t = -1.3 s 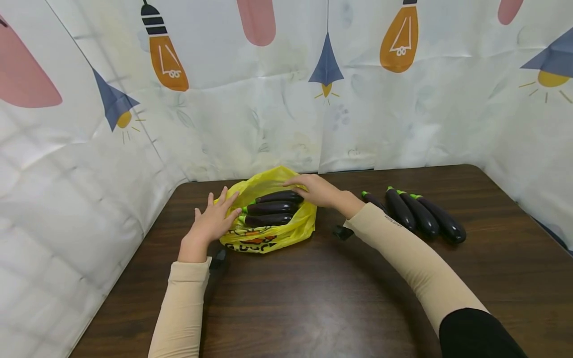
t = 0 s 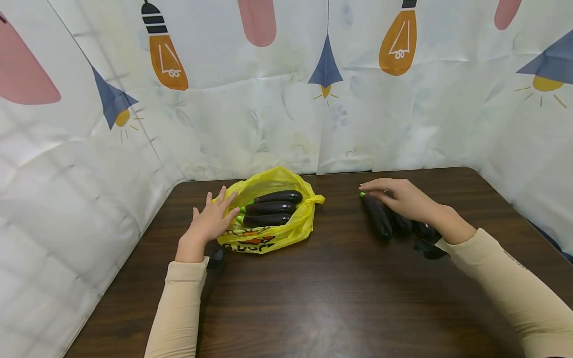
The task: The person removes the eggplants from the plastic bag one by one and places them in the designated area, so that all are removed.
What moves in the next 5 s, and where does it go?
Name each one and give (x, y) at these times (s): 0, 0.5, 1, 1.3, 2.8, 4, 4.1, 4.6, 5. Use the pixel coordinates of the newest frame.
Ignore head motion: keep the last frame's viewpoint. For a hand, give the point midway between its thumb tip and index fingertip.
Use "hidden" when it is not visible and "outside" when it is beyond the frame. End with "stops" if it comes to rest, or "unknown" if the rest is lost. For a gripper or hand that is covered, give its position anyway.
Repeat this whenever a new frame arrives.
dark purple eggplant: (440, 220) (440, 220) (440, 220) (439, 219) (429, 199) (363, 185) (358, 183) (325, 179) (303, 178)
right hand: (360, 194) (399, 192) (420, 201) (425, 207) (417, 190) (353, 184) (348, 182) (314, 179) (293, 178)

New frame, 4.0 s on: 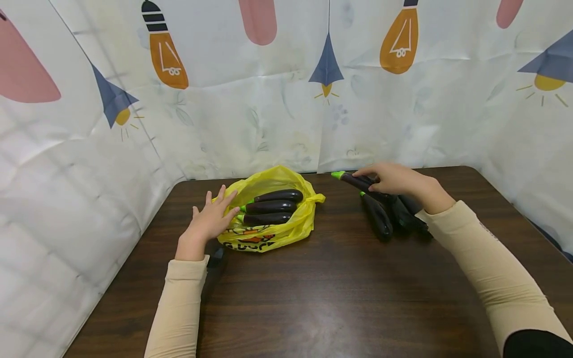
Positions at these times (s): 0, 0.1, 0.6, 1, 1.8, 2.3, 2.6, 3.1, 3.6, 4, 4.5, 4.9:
dark purple eggplant: (364, 184) (359, 182) (326, 178) (303, 177) (281, 180) (283, 184) (285, 185) (279, 189) stops
right hand: (354, 183) (348, 181) (314, 178) (293, 177) (275, 180) (275, 183) (281, 184) (281, 186) (282, 187) (283, 184) (298, 180) (325, 177)

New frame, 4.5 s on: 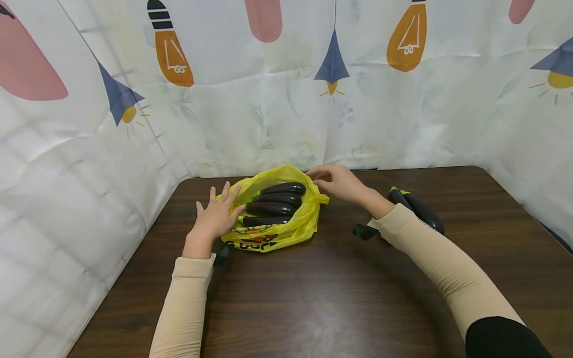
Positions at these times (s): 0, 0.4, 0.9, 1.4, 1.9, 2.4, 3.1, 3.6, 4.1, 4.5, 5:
dark purple eggplant: (426, 214) (426, 214) (426, 214) (426, 214) (426, 217) (427, 216) (424, 203) (401, 195) (371, 183) (346, 180) (306, 184)
right hand: (302, 179) (330, 177) (369, 183) (402, 196) (415, 206) (416, 206) (412, 194) (389, 187) (362, 181) (335, 180) (299, 185)

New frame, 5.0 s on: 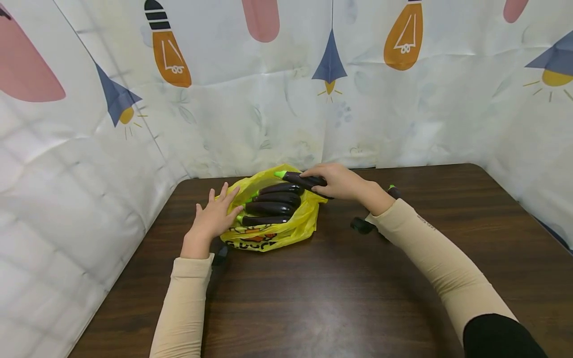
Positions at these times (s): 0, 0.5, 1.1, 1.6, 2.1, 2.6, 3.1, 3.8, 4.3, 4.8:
dark purple eggplant: (305, 183) (275, 199) (265, 211) (263, 210) (265, 208) stops
dark purple eggplant: (395, 193) (395, 193) (395, 193) (395, 193) (395, 193) (395, 193) (395, 193) (395, 193) (410, 208) (409, 208)
right hand: (298, 184) (270, 199) (255, 209) (252, 210) (255, 205) (281, 198) (335, 190) (389, 197) (394, 203) (394, 203)

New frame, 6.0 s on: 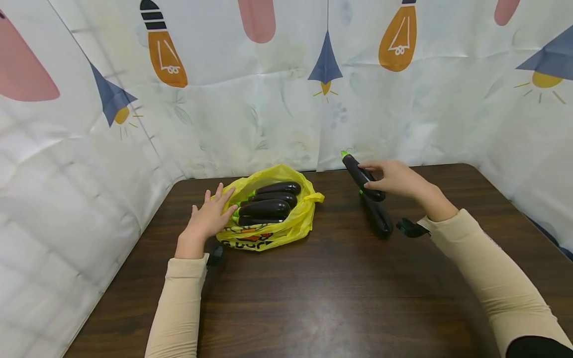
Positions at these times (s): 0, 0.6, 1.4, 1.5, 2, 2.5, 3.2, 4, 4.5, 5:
dark purple eggplant: (364, 178) (335, 175) (291, 186) (288, 185) (276, 188) stops
right hand: (355, 176) (327, 174) (288, 186) (285, 186) (274, 186) (269, 186) (268, 184) (285, 174) (332, 180) (362, 194)

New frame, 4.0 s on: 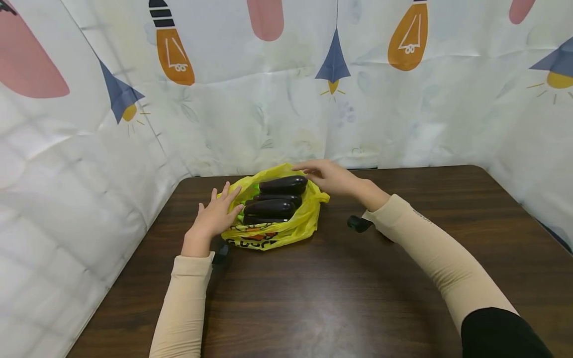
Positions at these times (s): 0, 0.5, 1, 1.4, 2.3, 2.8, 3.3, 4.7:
dark purple eggplant: (384, 212) (384, 212) (384, 212) (384, 214) (384, 212) (379, 200) (363, 194) hidden
right hand: (291, 173) (339, 180) (369, 195) (374, 204) (373, 206) (367, 195) (351, 189) unknown

